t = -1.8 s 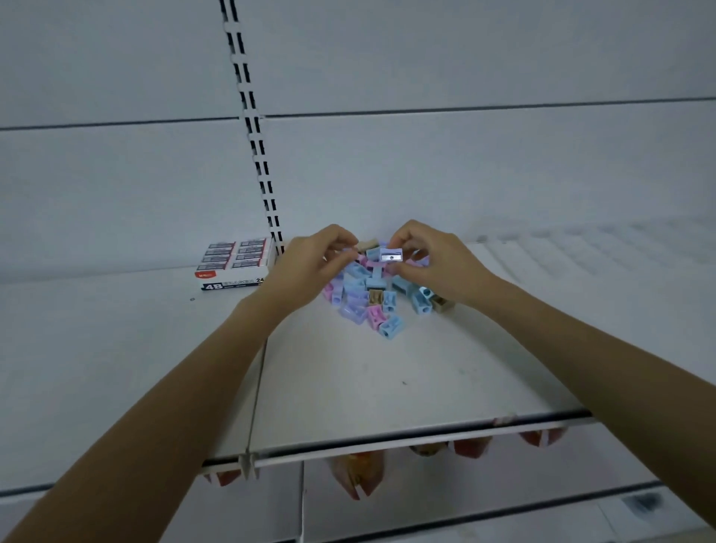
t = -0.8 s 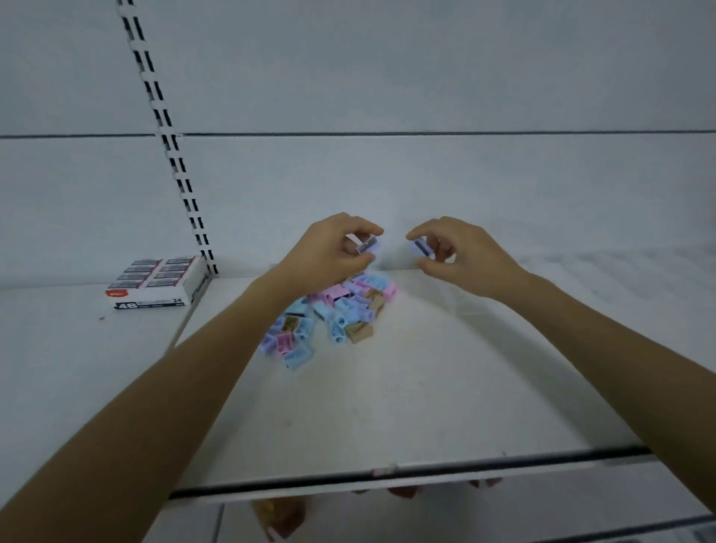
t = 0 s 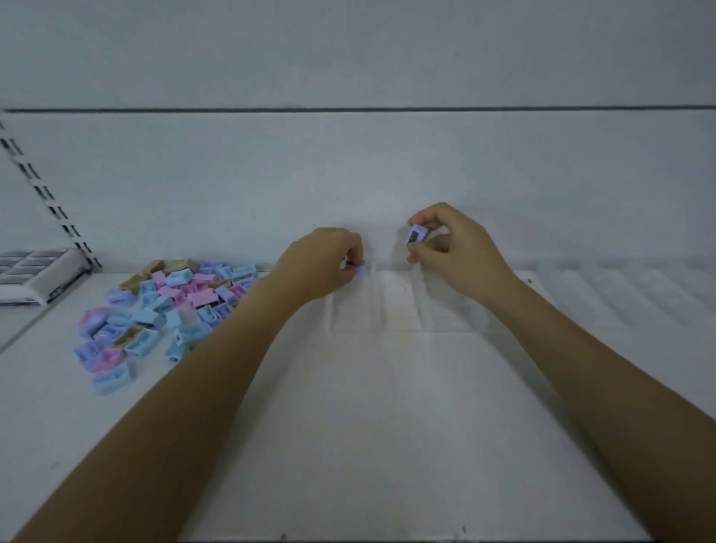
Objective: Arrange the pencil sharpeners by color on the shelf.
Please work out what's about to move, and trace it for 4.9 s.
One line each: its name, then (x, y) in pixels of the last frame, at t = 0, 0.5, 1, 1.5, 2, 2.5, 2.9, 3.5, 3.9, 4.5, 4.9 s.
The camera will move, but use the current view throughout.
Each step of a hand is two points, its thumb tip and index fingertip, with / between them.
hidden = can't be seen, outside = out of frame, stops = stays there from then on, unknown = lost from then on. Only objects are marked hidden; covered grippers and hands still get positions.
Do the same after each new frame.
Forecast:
purple pencil sharpener: (417, 234) (406, 248) (392, 276) (391, 273) (387, 274) stops
purple pencil sharpener: hidden hidden hidden hidden hidden hidden hidden (51, 282) (205, 311) (454, 333) (483, 314)
light blue pencil sharpener: hidden hidden hidden hidden hidden hidden (109, 286) (57, 290) (231, 366) (589, 370) (592, 334)
left hand: (359, 264)/(353, 264) (360, 266)/(360, 266) (352, 269)/(358, 261) (345, 258)/(355, 247) (156, 258)/(175, 249) (104, 293)/(126, 281) (112, 293)/(126, 280) (111, 269)/(120, 259) (233, 309)/(258, 280) (471, 338)/(448, 312) (476, 315)/(477, 288)
right hand: (415, 245)/(408, 226) (407, 254)/(399, 242) (394, 267)/(400, 268) (396, 258)/(395, 257) (242, 278)/(232, 269) (162, 279)/(166, 267) (166, 284)/(164, 264) (166, 283)/(151, 264) (298, 351)/(287, 304) (523, 345)/(551, 323) (537, 322)/(529, 303)

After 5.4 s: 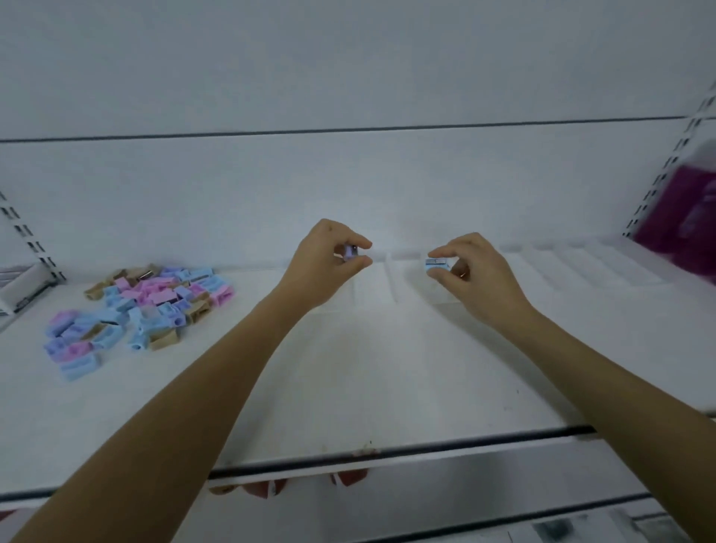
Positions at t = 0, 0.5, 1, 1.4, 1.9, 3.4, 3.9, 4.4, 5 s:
purple pencil sharpener: (350, 251) (370, 255) (370, 267) stops
light blue pencil sharpener: (437, 264) (405, 260) stops
purple pencil sharpener: hidden hidden hidden hidden hidden hidden hidden (47, 304) (151, 311)
purple pencil sharpener: hidden hidden hidden hidden hidden hidden (57, 326) (70, 323) (232, 343)
left hand: (366, 254)/(370, 242) (381, 257)/(378, 254) (374, 256)/(370, 257) (381, 266)/(375, 266) (379, 262)/(385, 262) (46, 321)/(74, 307) (27, 339)/(79, 311) (49, 317)/(59, 287) (176, 323)/(133, 314)
right hand: (431, 268)/(427, 257) (411, 257)/(411, 255) (418, 253)/(413, 251) (416, 260)/(402, 255) (413, 260)/(403, 251) (27, 357)/(56, 356) (51, 333)/(40, 318) (73, 334)/(54, 316) (224, 352)/(227, 326)

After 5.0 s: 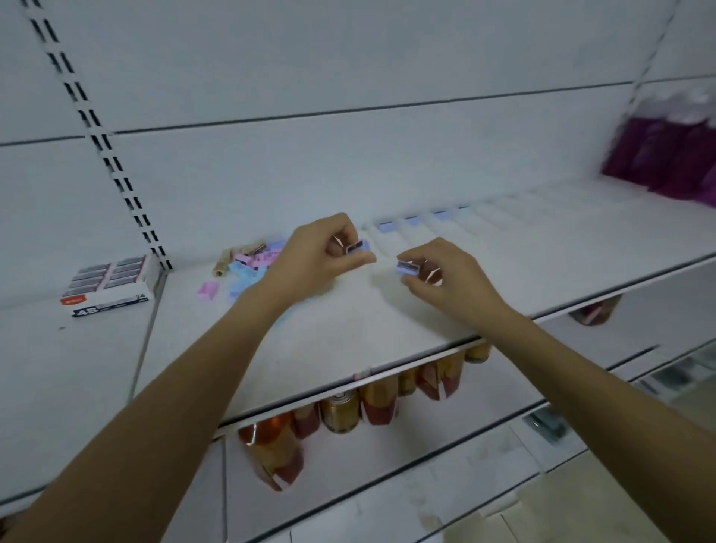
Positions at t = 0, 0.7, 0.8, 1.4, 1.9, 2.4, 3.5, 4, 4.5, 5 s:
purple pencil sharpener: (358, 247) (508, 221) (512, 212) (514, 185) (501, 200) (503, 199) (502, 201) (499, 202) stops
purple pencil sharpener: (407, 269) (560, 238) (561, 231) (568, 180) (514, 198) stops
left hand: (374, 255)/(351, 250) (503, 229)/(497, 221) (504, 218)/(501, 208) (512, 185)/(502, 185) (492, 193)/(485, 193) (497, 195)/(487, 197) (493, 198)/(483, 203) (449, 164)/(441, 162) (233, 247)/(244, 227) (184, 311)/(195, 287)
right hand: (404, 276)/(397, 258) (541, 243)/(543, 236) (548, 235)/(542, 229) (564, 181)/(554, 179) (510, 196)/(510, 197) (514, 194)/(504, 198) (508, 196)/(503, 199) (509, 179)/(493, 171) (349, 264)/(326, 249) (284, 280)/(262, 266)

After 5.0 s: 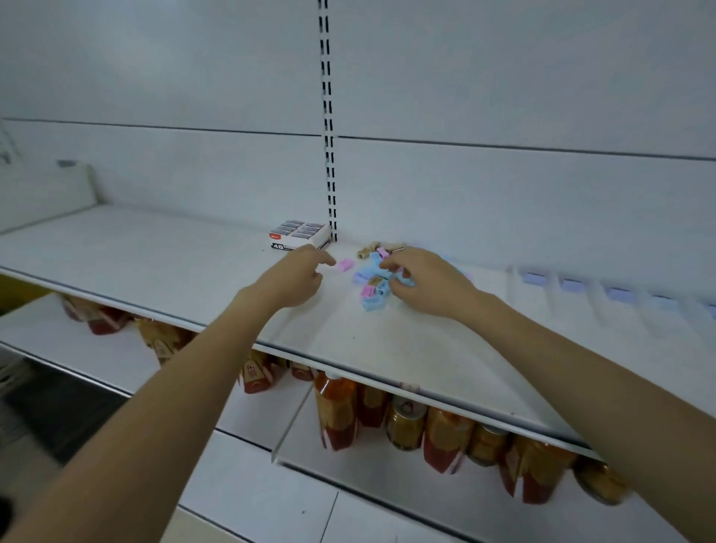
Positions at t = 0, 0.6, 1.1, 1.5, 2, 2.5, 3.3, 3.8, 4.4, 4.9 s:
pink pencil sharpener: (345, 264) (352, 249) (358, 237) (393, 234) (536, 267) (533, 275) (539, 289) (543, 284) (540, 283) (534, 286)
light blue pencil sharpener: hidden (384, 274) (392, 251) (446, 252) (647, 306) (646, 295) (568, 295) (567, 292) (567, 292) (574, 293)
left hand: (316, 269)/(332, 257) (354, 255)/(361, 242) (362, 243)/(365, 227) (403, 245)/(392, 230) (544, 271)/(551, 257) (537, 273)/(535, 268) (537, 271)/(536, 270) (548, 270)/(532, 275) (543, 274)/(537, 276) (501, 245)/(507, 237)
right hand: (389, 279)/(381, 261) (374, 278)/(371, 270) (387, 257)/(375, 243) (441, 261)/(434, 245) (632, 312)/(643, 302) (646, 297)/(642, 280) (586, 288)/(573, 285) (579, 283)/(570, 277) (581, 287)/(570, 285) (574, 278)/(554, 268)

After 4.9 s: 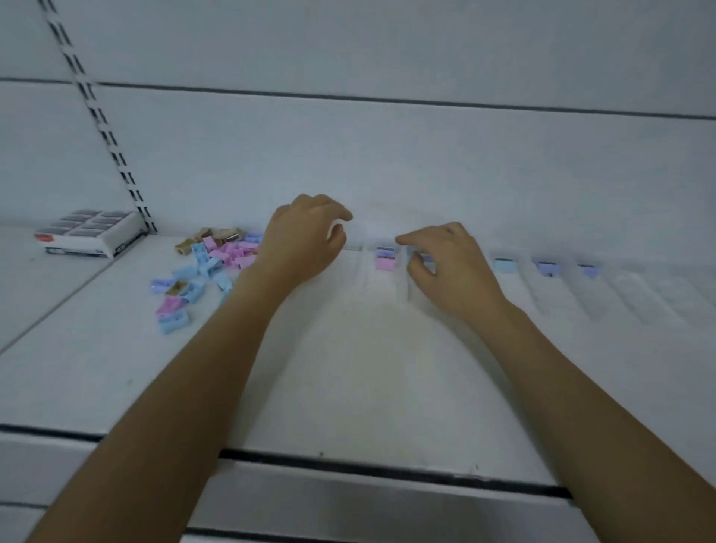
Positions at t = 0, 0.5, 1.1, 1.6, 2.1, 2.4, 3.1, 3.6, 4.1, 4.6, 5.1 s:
purple pencil sharpener: (162, 286) (162, 286) (161, 280) (133, 249) (140, 239) (234, 257) (376, 289) (455, 249) (468, 267) (468, 271) (475, 269)
light blue pencil sharpener: (192, 291) hidden hidden (158, 261) (184, 264) (292, 301) (499, 336) (565, 287) (507, 274) stops
left hand: (338, 221)/(348, 210) (115, 283)/(148, 268) (162, 277)/(174, 267) (129, 237)/(134, 239) (148, 250)/(144, 223) (241, 271)/(244, 237) (405, 303)/(388, 297) (459, 248)/(462, 246) (479, 260)/(471, 256) (480, 263)/(476, 257) (498, 263)/(473, 266)
right hand: (414, 254)/(398, 242) (249, 281)/(230, 264) (180, 297)/(172, 289) (166, 271)/(138, 257) (172, 278)/(176, 259) (288, 305)/(273, 292) (488, 336)/(490, 325) (558, 290)/(553, 276) (517, 270)/(510, 269) (520, 269)/(501, 267) (526, 263)/(506, 260)

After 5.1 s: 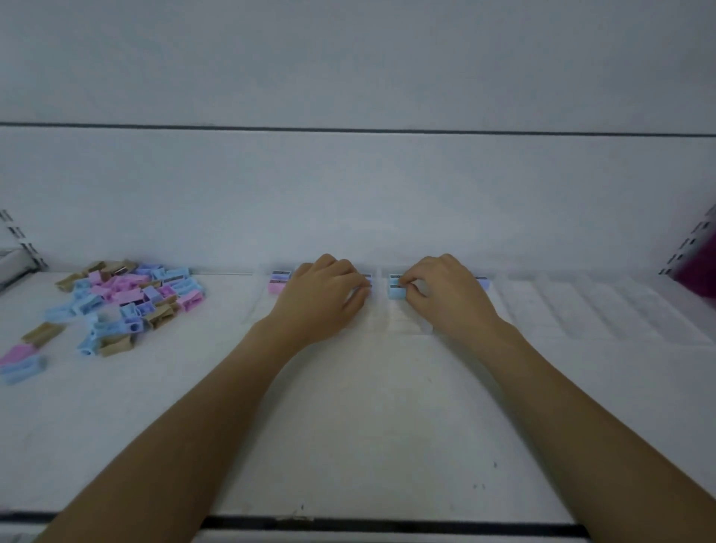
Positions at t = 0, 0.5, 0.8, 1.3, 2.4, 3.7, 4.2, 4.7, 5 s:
tan pencil sharpener: (43, 334) (43, 334) (43, 334) hidden outside (421, 282) (439, 289) hidden hidden
light blue pencil sharpener: (22, 369) (22, 369) (22, 369) (27, 372) (76, 373) (515, 300) (487, 285) (478, 294) (479, 293)
left hand: (371, 284)/(365, 285) (166, 269)/(184, 250) outside/(21, 313) (13, 328)/(47, 328) outside (426, 287)/(431, 273) (444, 283)/(440, 285) (449, 283)/(440, 289) (464, 289)/(442, 293)
right hand: (412, 280)/(399, 277) (271, 292)/(249, 262) (95, 337)/(87, 308) outside/(16, 357) (39, 384)/(33, 373) (505, 307)/(506, 289) (497, 285)/(487, 273) (504, 289)/(480, 283) (498, 290)/(479, 281)

